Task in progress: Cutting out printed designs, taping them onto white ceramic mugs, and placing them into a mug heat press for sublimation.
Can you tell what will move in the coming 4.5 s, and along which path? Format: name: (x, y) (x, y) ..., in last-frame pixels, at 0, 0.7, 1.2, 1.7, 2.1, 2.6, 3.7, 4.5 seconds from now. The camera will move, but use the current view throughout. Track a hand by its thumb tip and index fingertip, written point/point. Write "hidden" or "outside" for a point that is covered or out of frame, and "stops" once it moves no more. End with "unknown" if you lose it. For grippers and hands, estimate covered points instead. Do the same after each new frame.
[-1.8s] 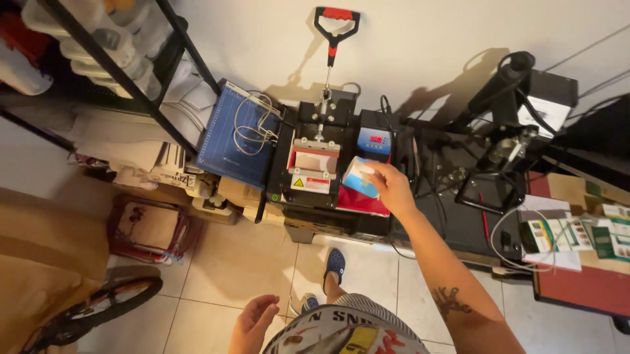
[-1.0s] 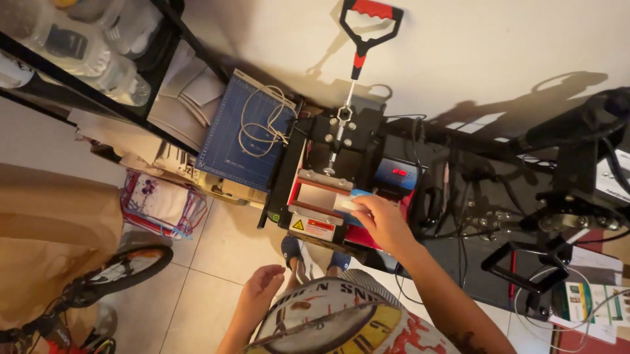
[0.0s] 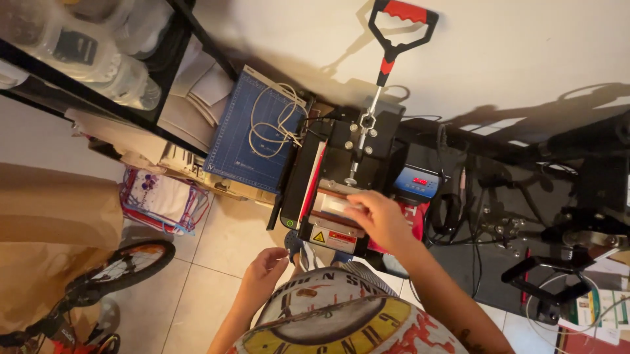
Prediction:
red and black heat press lever handle: (403, 25) (403, 25) (403, 25) (403, 25) (403, 25) (403, 25) (355, 172) (351, 165)
left hand: (285, 259)/(287, 253) (301, 252)/(293, 233) (301, 250)/(293, 233) (300, 250)/(292, 232) (299, 251)/(292, 234) (317, 248)/(288, 206) (321, 243)/(281, 201) (308, 260)/(295, 244)
right hand: (348, 213)/(347, 200) (347, 211)/(345, 209) (345, 215)/(342, 210) (343, 220)/(341, 208) (344, 216)/(342, 206) (425, 38)/(435, 41) (391, 195)/(383, 181) (422, 188)/(427, 198)

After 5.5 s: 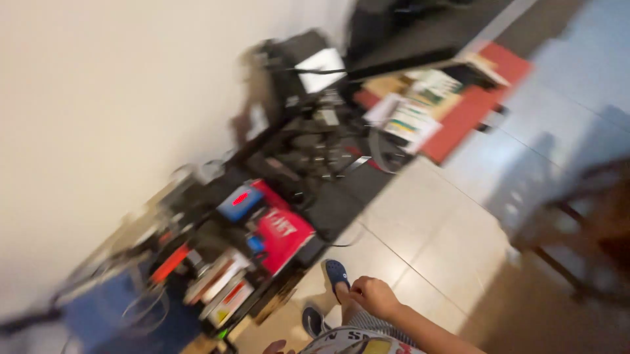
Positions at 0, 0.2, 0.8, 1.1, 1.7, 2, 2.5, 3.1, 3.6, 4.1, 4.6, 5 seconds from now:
right hand: (350, 295)/(355, 296) (395, 308)/(396, 312) outside outside outside outside outside outside outside outside outside outside

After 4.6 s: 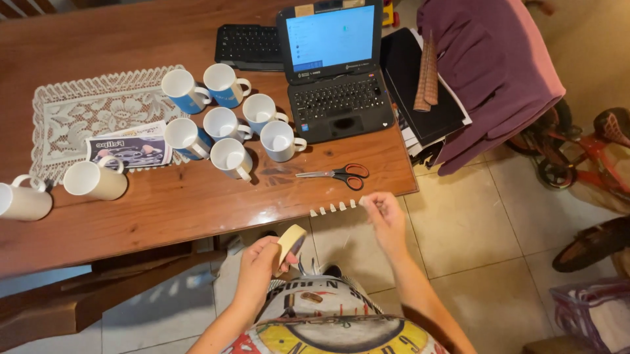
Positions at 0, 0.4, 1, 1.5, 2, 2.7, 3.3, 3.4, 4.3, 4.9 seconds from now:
roll of masking tape: (289, 245) (281, 248) (284, 242) (210, 221) (190, 203) stops
Mickey Mouse printed sheet: (133, 130) (133, 130) (133, 130) (133, 130) (133, 130) (141, 138) (127, 101) (112, 89) (184, 150) (147, 125)
Spider-Man printed sheet: hidden hidden hidden hidden hidden hidden (153, 99) (142, 84) (225, 123) (253, 124)
left hand: (278, 248)/(289, 252) (276, 249)/(284, 253) (286, 254)/(292, 242) (229, 229)/(227, 220) (158, 162)/(164, 171) (155, 131)/(155, 134) (117, 97)/(113, 92) (102, 85)/(92, 82) (153, 158)/(158, 154) (126, 139)/(122, 137)
right hand: (366, 202)/(367, 201) (362, 202)/(364, 202) (360, 200)/(373, 191) (375, 198)/(381, 192) (361, 216)/(365, 215) (336, 230)/(339, 227) (328, 221)/(331, 219) (323, 214)/(326, 211) (224, 117)/(219, 124) (309, 118)/(306, 116)

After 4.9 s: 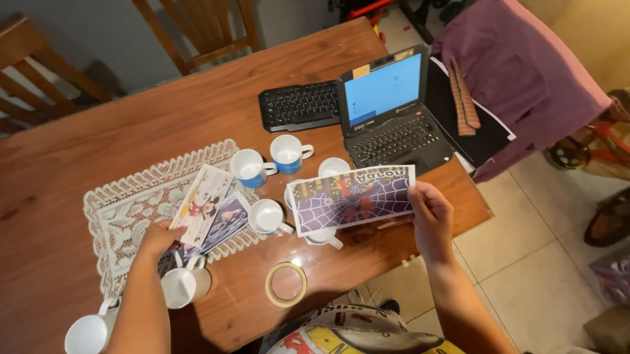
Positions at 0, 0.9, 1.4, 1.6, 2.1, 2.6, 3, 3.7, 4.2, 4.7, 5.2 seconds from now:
Spider-Man printed sheet: (352, 200) (332, 235) (381, 228) (431, 239) outside outside outside outside outside outside outside
red and black scissors: (416, 218) (418, 218) (451, 228) (537, 290) outside outside outside outside outside outside outside
left hand: (188, 227)/(180, 225) (329, 266)/(334, 244) (380, 277)/(387, 252) (436, 309)/(438, 271) outside outside outside outside outside outside outside
right hand: (416, 187)/(409, 184) (429, 223)/(427, 210) (462, 242)/(475, 246) (519, 315)/(501, 290) outside outside outside outside outside outside outside

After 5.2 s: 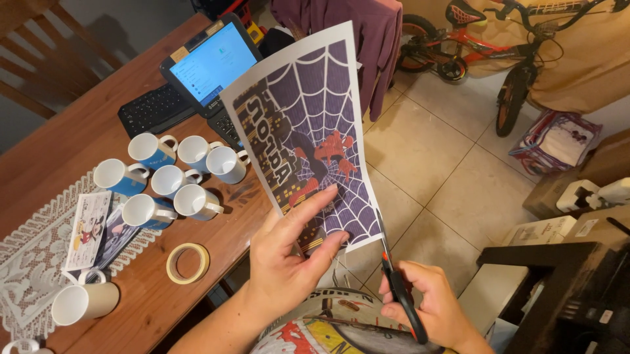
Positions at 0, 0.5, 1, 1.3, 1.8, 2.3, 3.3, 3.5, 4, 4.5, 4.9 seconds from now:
Spider-Man printed sheet: (302, 146) (298, 148) (300, 148) (304, 152) (304, 158) (328, 177) (336, 201) (345, 207) (345, 203) (348, 204) (363, 219)
red and black scissors: (388, 265) (388, 262) (387, 259) (388, 262) (388, 263) (396, 271) (407, 276) (408, 272) (408, 272) (408, 271) (413, 270)
left hand: (343, 232)/(328, 193) (344, 233)/(329, 192) (345, 233)/(330, 191) (346, 236)/(331, 194) (351, 244)/(332, 197) (367, 261)/(349, 211) (346, 230)/(326, 178) (348, 239)/(338, 186) (351, 236)/(340, 184) (354, 235)/(342, 181) (362, 249)/(351, 196)
right hand: (378, 306)/(384, 295) (378, 300)/(391, 299) (379, 296)/(398, 298) (378, 299)/(395, 300) (376, 296)/(396, 299) (377, 287)/(390, 293) (376, 282)/(383, 282) (381, 283)/(402, 289) (382, 280)/(395, 287) (399, 285)/(411, 291) (398, 294)/(405, 286)

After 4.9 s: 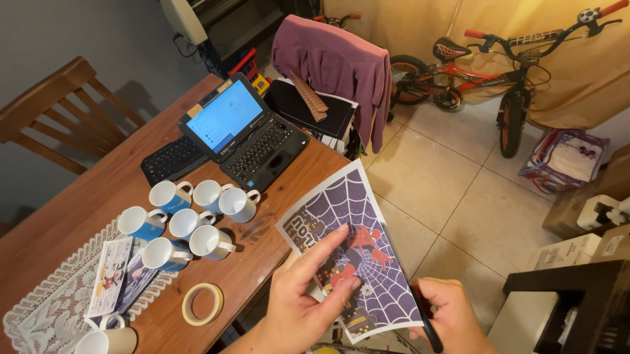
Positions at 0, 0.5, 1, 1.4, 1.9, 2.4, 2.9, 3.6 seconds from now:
Spider-Man printed sheet: (353, 252) (353, 252) (356, 262) (365, 273) (368, 277) (368, 276) (371, 277) (376, 273)
red and black scissors: (416, 300) (417, 300) (416, 300) (416, 296) (418, 294) (417, 293) (418, 291) (445, 223)
left hand: (355, 280)/(341, 231) (355, 282)/(341, 230) (360, 290)/(347, 240) (365, 300)/(354, 248) (370, 305)/(363, 252) (371, 303)/(364, 252) (376, 306)/(369, 254) (373, 305)/(374, 249)
right hand: (404, 326)/(410, 317) (405, 328)/(418, 323) (393, 311)/(407, 316) (394, 305)/(403, 313) (392, 305)/(399, 309) (384, 302)/(390, 301) (384, 299)/(388, 290) (425, 244)/(427, 274)

